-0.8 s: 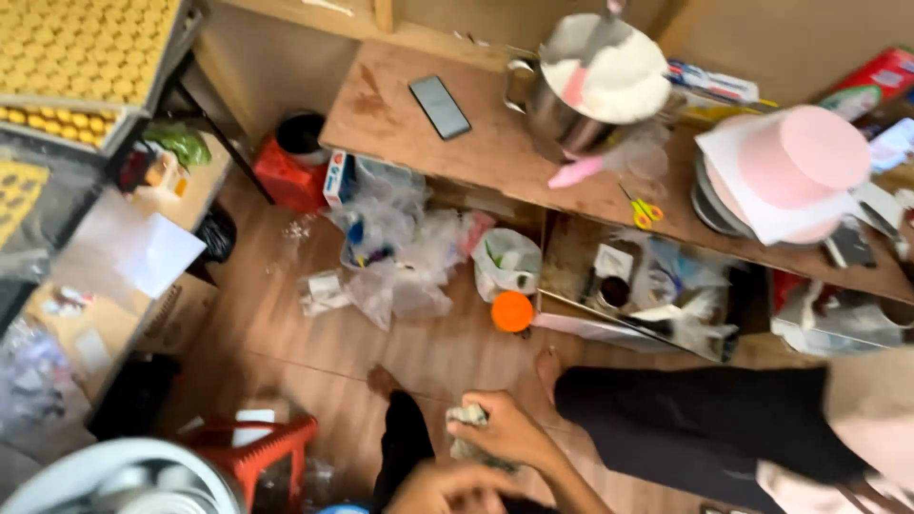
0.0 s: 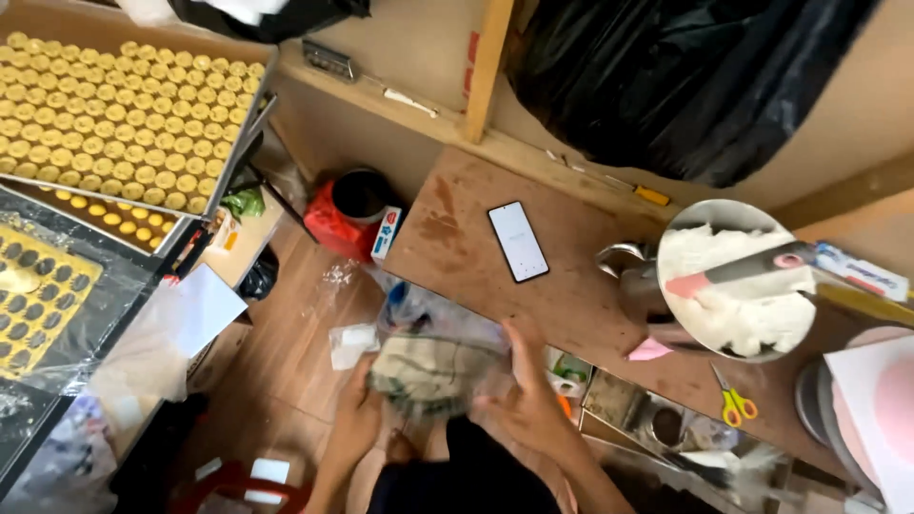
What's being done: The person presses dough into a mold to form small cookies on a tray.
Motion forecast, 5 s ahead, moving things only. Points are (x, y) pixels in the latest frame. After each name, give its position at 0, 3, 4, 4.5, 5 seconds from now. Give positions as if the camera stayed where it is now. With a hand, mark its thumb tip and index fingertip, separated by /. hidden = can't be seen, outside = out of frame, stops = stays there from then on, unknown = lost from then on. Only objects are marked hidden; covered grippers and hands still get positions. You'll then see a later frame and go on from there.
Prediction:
green checked cloth: (428, 371) (440, 186) stops
left hand: (381, 388)/(392, 358) (386, 377)/(377, 375) unknown
right hand: (483, 386)/(510, 327) (552, 495)/(542, 488) (538, 401)/(534, 397) unknown

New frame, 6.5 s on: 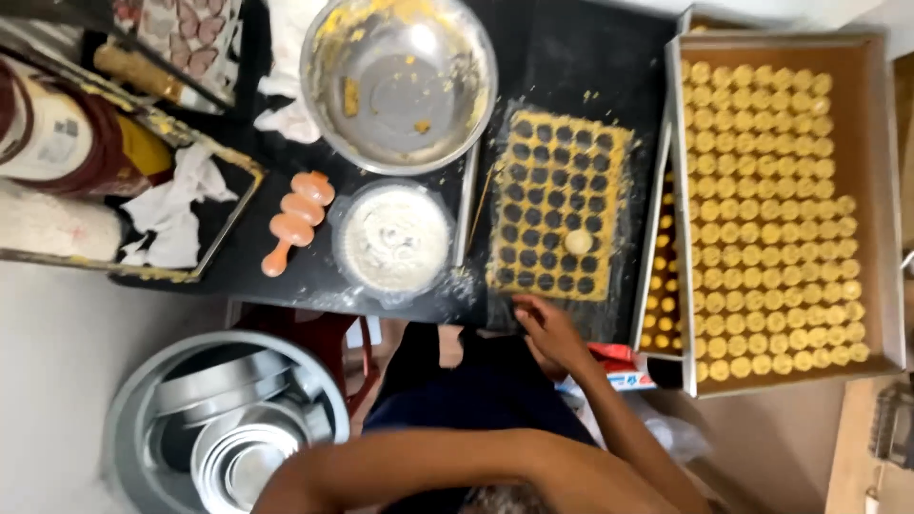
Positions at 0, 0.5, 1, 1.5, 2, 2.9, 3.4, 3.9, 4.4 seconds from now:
small cream cookie cutter: (578, 243) (578, 243) (578, 243) (578, 243) (578, 243) (633, 176) (638, 120) (581, 129) (598, 94)
right hand: (519, 320)/(514, 304) (495, 300)/(491, 288) (507, 301)/(502, 289) (527, 290)/(522, 278) (588, 261)/(606, 235) (642, 173)/(625, 164) (653, 102)/(631, 108) (568, 136)/(574, 114) (583, 105)/(602, 80)

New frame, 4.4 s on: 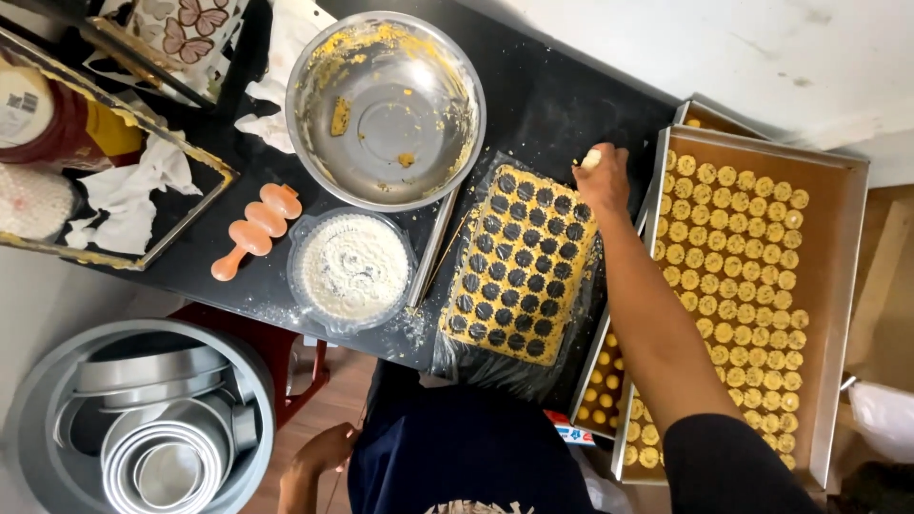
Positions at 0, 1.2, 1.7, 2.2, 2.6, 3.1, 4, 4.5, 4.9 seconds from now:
left hand: (361, 426)/(357, 438) (488, 206)/(493, 191) (487, 199)/(487, 193) (485, 198)/(488, 191) (486, 190)/(491, 182) (497, 177)/(495, 172) (498, 178)/(510, 165) stops
right hand: (575, 167)/(597, 147) (501, 212)/(504, 183) (506, 213)/(500, 195) (507, 238)/(494, 218) (495, 262)/(493, 253) (523, 185)/(530, 170) (532, 180)/(537, 183) (564, 192)/(567, 193) (591, 204)/(599, 198)

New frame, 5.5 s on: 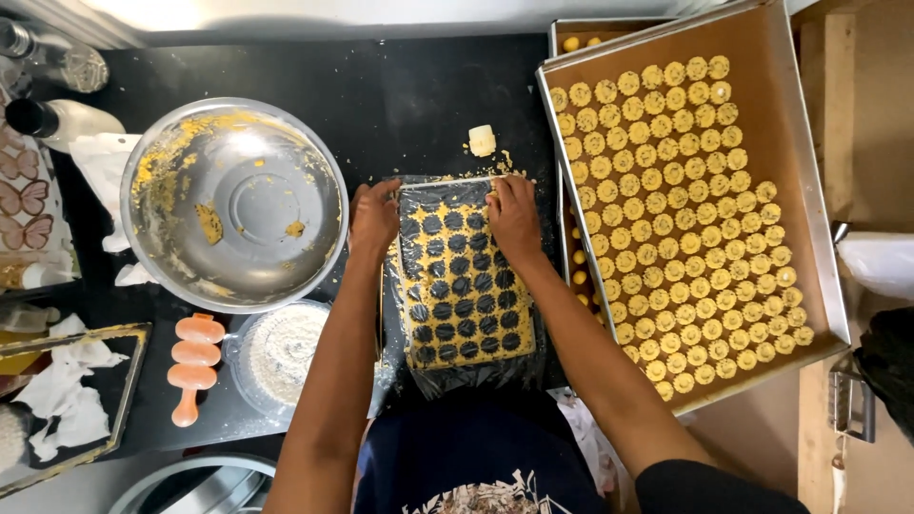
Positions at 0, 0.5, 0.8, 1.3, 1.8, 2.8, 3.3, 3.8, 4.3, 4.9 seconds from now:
left hand: (392, 203)/(397, 184) (396, 202)/(404, 180) (420, 188)/(430, 167) (406, 179)/(408, 175) (413, 167)/(415, 164) (420, 174)/(422, 166) (471, 174)/(471, 174) (484, 170)/(479, 172) (478, 176)/(477, 168) (476, 179)/(477, 170)
right hand: (488, 196)/(494, 180) (493, 215)/(485, 201) (497, 208)/(494, 204) (519, 173)/(510, 167) (514, 170)/(512, 165) (512, 172)/(509, 164) (539, 186)/(533, 167) (541, 181)/(536, 168) (529, 177)/(529, 167) (538, 156)/(540, 158)

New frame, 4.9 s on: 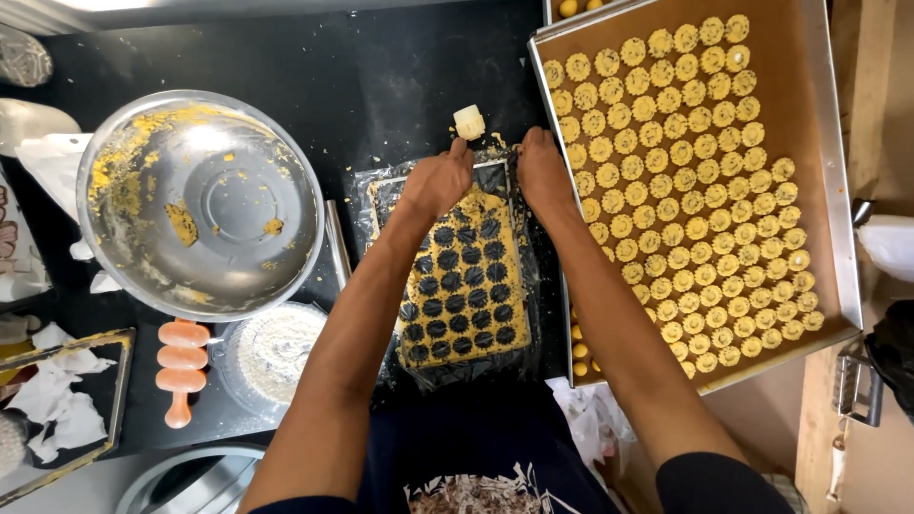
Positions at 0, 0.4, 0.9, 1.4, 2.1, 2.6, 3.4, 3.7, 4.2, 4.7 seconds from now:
yellow dough sheet with holes: (461, 277) (461, 277) (461, 277) (448, 279) (447, 282) (444, 288) (449, 298) (443, 302) (450, 309) (447, 312)
left hand: (459, 172)/(460, 162) (460, 172)/(457, 168) (391, 178)/(390, 168) (416, 209)/(450, 175) (418, 184)/(442, 169) (443, 178)/(474, 164) (413, 171)/(443, 156) (398, 175)/(382, 164) (402, 169)/(383, 162) (366, 167)/(363, 159)
right hand: (527, 143)/(529, 146) (516, 139)/(519, 130) (504, 132)/(497, 129) (484, 203)/(464, 186) (447, 221)/(451, 184) (446, 231)/(452, 193) (419, 247)/(417, 214) (392, 243)/(388, 206) (408, 300)/(402, 270) (385, 226)/(372, 197)

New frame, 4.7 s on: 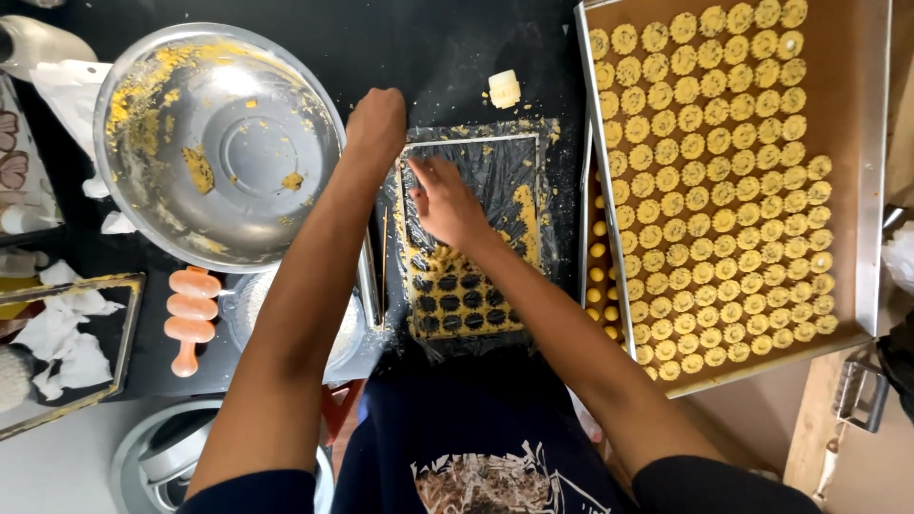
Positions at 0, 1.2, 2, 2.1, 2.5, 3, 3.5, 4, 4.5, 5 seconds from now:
yellow dough sheet with holes: (468, 283) (478, 281) (474, 290) (472, 291) (480, 296) (476, 298) (470, 300) (483, 302) stops
left hand: (398, 126)/(395, 118) (391, 117)/(394, 115) (452, 204)/(480, 180) (454, 203)/(482, 179) (502, 188)/(531, 165) (505, 188)/(530, 160) (507, 210)/(531, 162) (504, 201)/(548, 170) (521, 215)/(543, 164) (514, 220)/(544, 155)
right hand: (415, 188)/(405, 157) (434, 282)/(433, 278) (446, 286)/(451, 258) (449, 297)/(453, 268) (506, 216)/(514, 187) (505, 246)/(509, 218) (493, 277)/(499, 249) (550, 219)/(556, 213) (557, 215)/(560, 217) (564, 232)/(539, 193)

